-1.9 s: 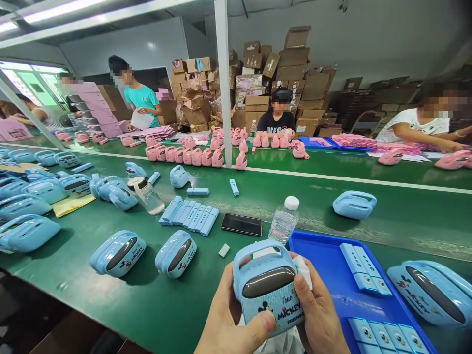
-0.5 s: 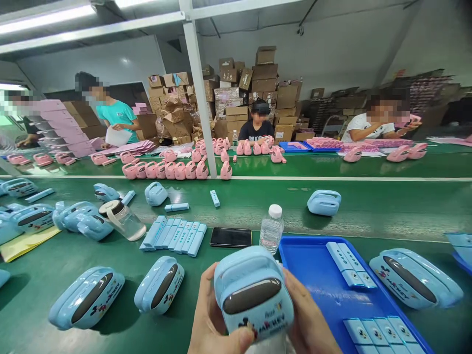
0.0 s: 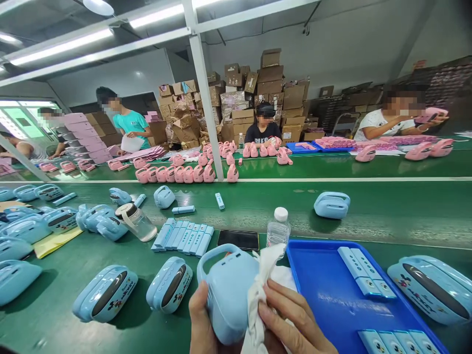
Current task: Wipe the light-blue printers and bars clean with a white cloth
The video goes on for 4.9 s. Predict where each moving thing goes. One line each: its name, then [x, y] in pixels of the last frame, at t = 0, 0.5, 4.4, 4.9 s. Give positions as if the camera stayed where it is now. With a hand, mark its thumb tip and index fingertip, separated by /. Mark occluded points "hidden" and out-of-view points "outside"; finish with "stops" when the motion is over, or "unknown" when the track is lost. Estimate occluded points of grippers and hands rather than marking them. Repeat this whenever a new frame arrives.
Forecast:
light-blue Mickey printer: [230, 293] [232, 280] [220, 201] [220, 201]
light-blue bar: [356, 270] [356, 270] [288, 314] [242, 207]
white cloth: [262, 290] [270, 287] [305, 307] [315, 218]
left hand: [204, 280]/[235, 257] [199, 271]/[229, 252] [314, 337]/[302, 307] [234, 200]/[233, 200]
right hand: [271, 320]/[260, 306] [272, 291]/[269, 289] [299, 319]/[284, 278] [313, 210]/[312, 207]

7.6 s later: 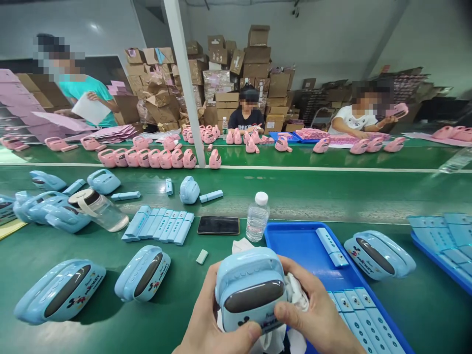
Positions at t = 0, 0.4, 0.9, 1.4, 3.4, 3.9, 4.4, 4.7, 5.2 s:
light-blue Mickey printer: [251, 289] [249, 276] [247, 272] [248, 274] [257, 249] [229, 266] [231, 205] [232, 188] [230, 186]
light-blue bar: [331, 247] [331, 247] [331, 247] [331, 247] [331, 247] [331, 247] [331, 247] [331, 247] [309, 247]
white cloth: [296, 293] [272, 277] [266, 276] [266, 267] hidden hidden [333, 245] [327, 248] [326, 264]
left hand: [262, 324]/[246, 264] [267, 294]/[242, 259] [249, 294]/[232, 257] [247, 290]/[247, 260] [223, 287]/[215, 227] [227, 257]/[228, 238] unknown
right hand: [276, 300]/[267, 254] [278, 286]/[267, 274] [264, 279]/[257, 269] [269, 263]/[262, 255] [261, 248]/[252, 226] [251, 254]/[243, 255] [328, 243]/[330, 247] [331, 250]/[333, 245] [316, 252]/[311, 253]

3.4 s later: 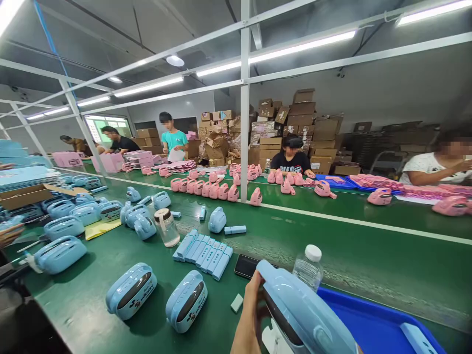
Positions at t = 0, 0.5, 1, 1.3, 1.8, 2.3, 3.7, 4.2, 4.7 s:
light-blue Mickey printer: [306, 315] [269, 324] [271, 249] [272, 228] [276, 228] stops
light-blue bar: [419, 340] [419, 340] [419, 340] [419, 340] [387, 345] outside [385, 317] [310, 243] [310, 243]
white cloth: hidden hidden outside outside outside outside [422, 353] [377, 270] outside
left hand: [276, 343]/[259, 269] [274, 308]/[273, 287] unknown
right hand: [312, 315]/[298, 281] [299, 318]/[287, 316] [426, 353]/outside outside outside outside/[372, 344] [372, 325]/[372, 339] [376, 277]/[382, 276] outside

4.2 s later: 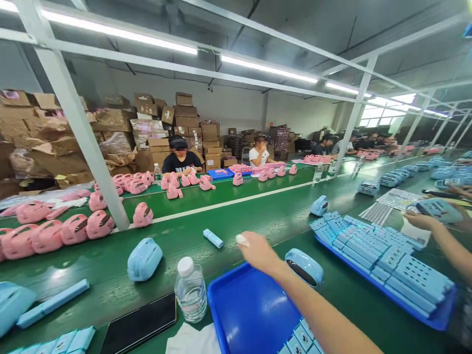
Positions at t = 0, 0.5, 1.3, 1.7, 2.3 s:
light-blue Mickey printer: [305, 266] [296, 287] outside outside outside
white cloth: [242, 240] [312, 274] outside outside outside
right hand: [242, 246]/[245, 243] [299, 274]/[315, 289] outside/[211, 349] outside/[225, 331] outside

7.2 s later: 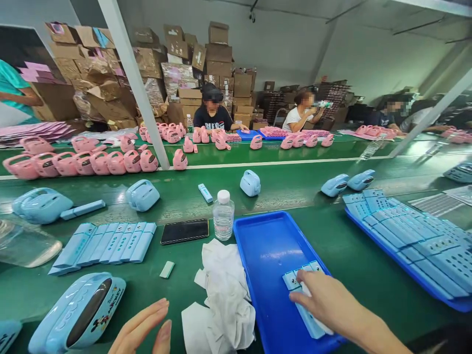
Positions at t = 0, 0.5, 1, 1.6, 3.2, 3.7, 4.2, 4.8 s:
light-blue Mickey printer: [78, 313] [78, 313] [78, 313] [78, 313] [78, 313] [78, 313] [159, 293] [177, 303]
light-blue bar: [302, 303] [255, 296] [234, 301] [226, 300] [279, 203] [263, 200] [238, 196] [238, 196]
white cloth: [310, 298] [274, 307] [255, 276] [260, 259] [293, 218] [260, 242] [205, 284] [222, 295]
right hand: [294, 289]/[296, 286] [251, 286]/[244, 283] [241, 279]/[234, 257] [266, 238]/[249, 240] [281, 205]/[279, 211] unknown

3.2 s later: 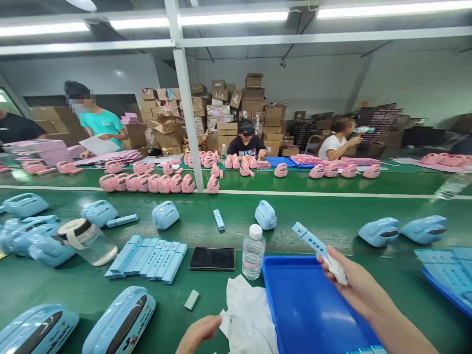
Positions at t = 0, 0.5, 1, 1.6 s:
light-blue Mickey printer: [120, 323] [120, 323] [187, 330] [206, 351]
light-blue bar: [316, 246] [297, 241] [271, 234] [271, 234]
white cloth: [336, 269] [295, 295] [232, 334] outside

